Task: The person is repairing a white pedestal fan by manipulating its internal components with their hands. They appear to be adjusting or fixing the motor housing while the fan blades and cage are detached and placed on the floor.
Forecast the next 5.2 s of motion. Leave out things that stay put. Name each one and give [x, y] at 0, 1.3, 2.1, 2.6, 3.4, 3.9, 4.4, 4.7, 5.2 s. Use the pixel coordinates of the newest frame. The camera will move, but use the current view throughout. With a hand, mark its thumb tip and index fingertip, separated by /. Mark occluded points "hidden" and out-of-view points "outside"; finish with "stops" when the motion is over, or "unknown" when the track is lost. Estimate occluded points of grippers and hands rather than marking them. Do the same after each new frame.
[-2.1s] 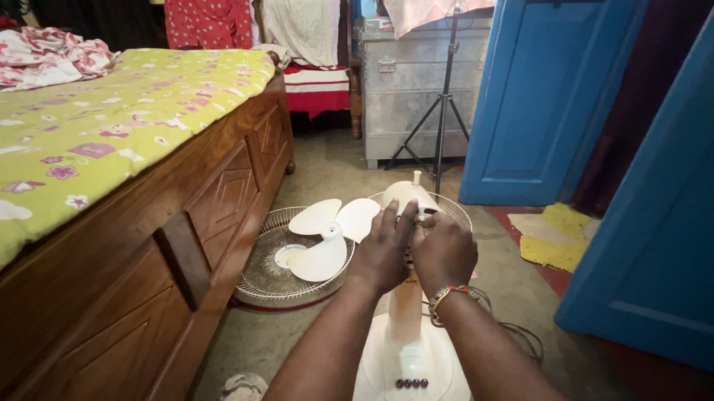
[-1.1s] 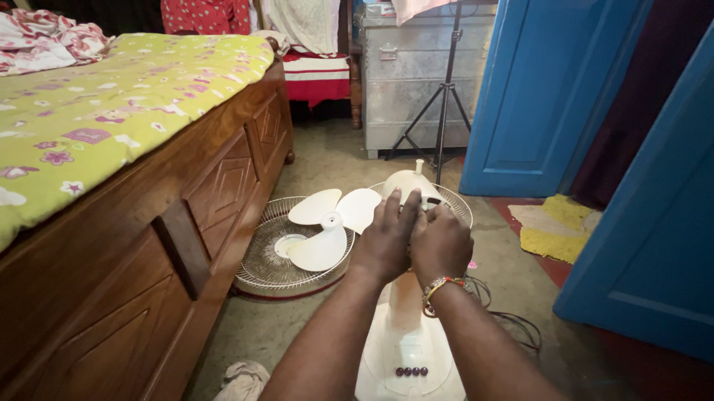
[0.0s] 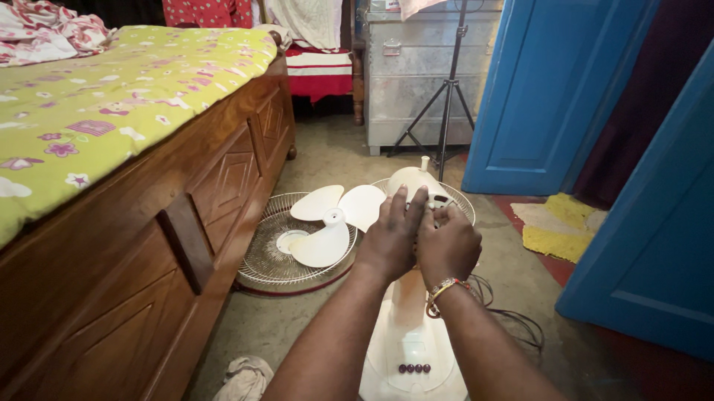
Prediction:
left hand: [411, 240]/[423, 187] [413, 238]/[422, 188] [415, 240]/[421, 187] [409, 250]/[423, 188] [443, 305]/[444, 297] [434, 302]/[438, 294] [430, 313]/[426, 311] [423, 293]/[424, 291] [426, 287]/[425, 280]
right hand: [426, 210]/[435, 216] [425, 211]/[437, 216] [425, 209]/[433, 216] [464, 281]/[462, 273] [450, 294]/[446, 308] [443, 292]/[436, 298] [443, 292]/[434, 299] [438, 294]/[429, 294] [434, 289]/[436, 285]

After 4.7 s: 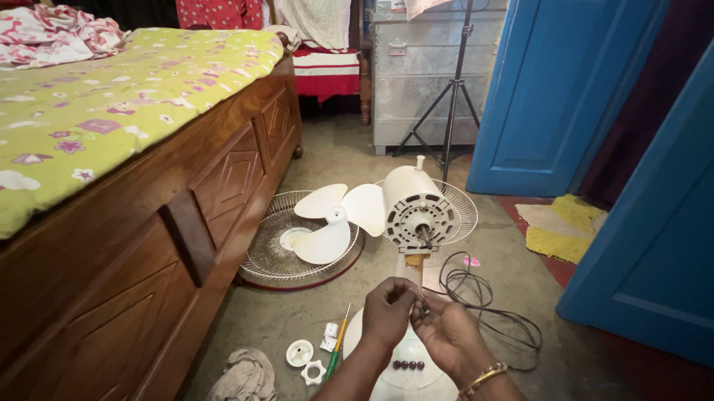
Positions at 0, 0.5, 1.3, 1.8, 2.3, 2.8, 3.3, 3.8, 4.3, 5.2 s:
small metal screw: [421, 295] [419, 283] [442, 287] [440, 276] [427, 239] [425, 237] [424, 238] [422, 240] hidden hidden
left hand: [413, 292]/[415, 290] [417, 286]/[416, 279] [412, 261]/[397, 245] stops
right hand: [430, 293]/[421, 293] [425, 287]/[427, 284] [448, 291]/[447, 286] [447, 279]/[446, 276] [427, 244]/[432, 239] [422, 241]/[428, 242] [420, 244]/[425, 246] [420, 242]/[430, 242] [420, 240]/[429, 243] [416, 246]/[428, 246]

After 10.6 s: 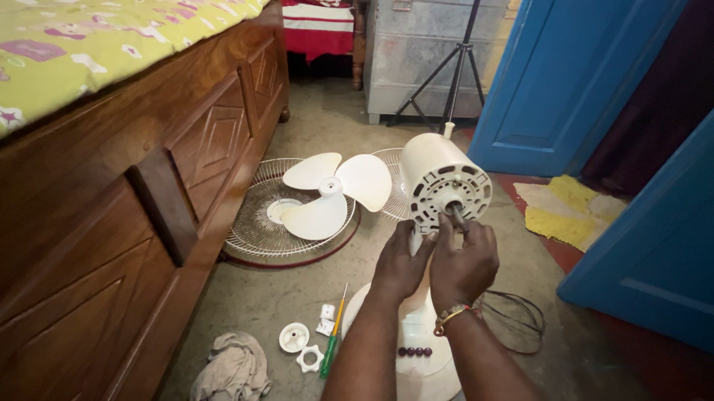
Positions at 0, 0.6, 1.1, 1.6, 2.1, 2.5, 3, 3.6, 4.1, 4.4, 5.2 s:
small metal screw: hidden hidden hidden hidden hidden hidden hidden hidden hidden [470, 238] [471, 204]
right hand: [443, 217]/[456, 225] [439, 221]/[456, 225] [442, 218]/[456, 225] [442, 217]/[459, 217] [440, 213]/[456, 216] [442, 214]/[457, 220] [442, 215]/[455, 221] [470, 268]/[464, 259] [464, 281]/[463, 286] [473, 247]/[473, 241] [470, 207]/[477, 202]

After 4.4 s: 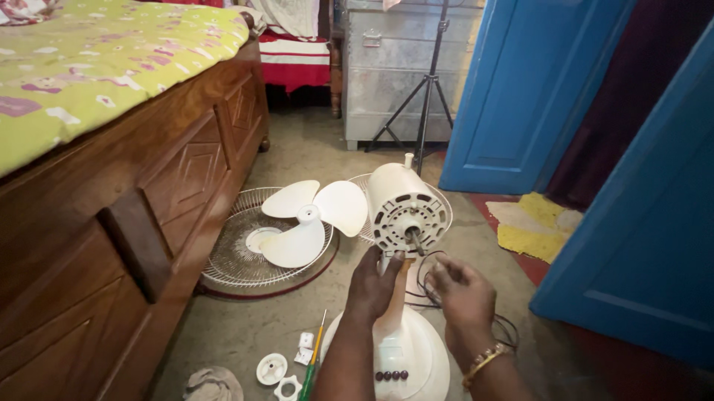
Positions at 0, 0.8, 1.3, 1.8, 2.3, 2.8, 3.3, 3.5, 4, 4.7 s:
small metal screw: [435, 260] [430, 228] stops
right hand: [438, 268]/[438, 261] [430, 231]/[436, 226] [434, 234]/[439, 228] [433, 234]/[436, 229] [428, 235]/[433, 229] [433, 232]/[437, 228] [426, 233]/[431, 226] stops

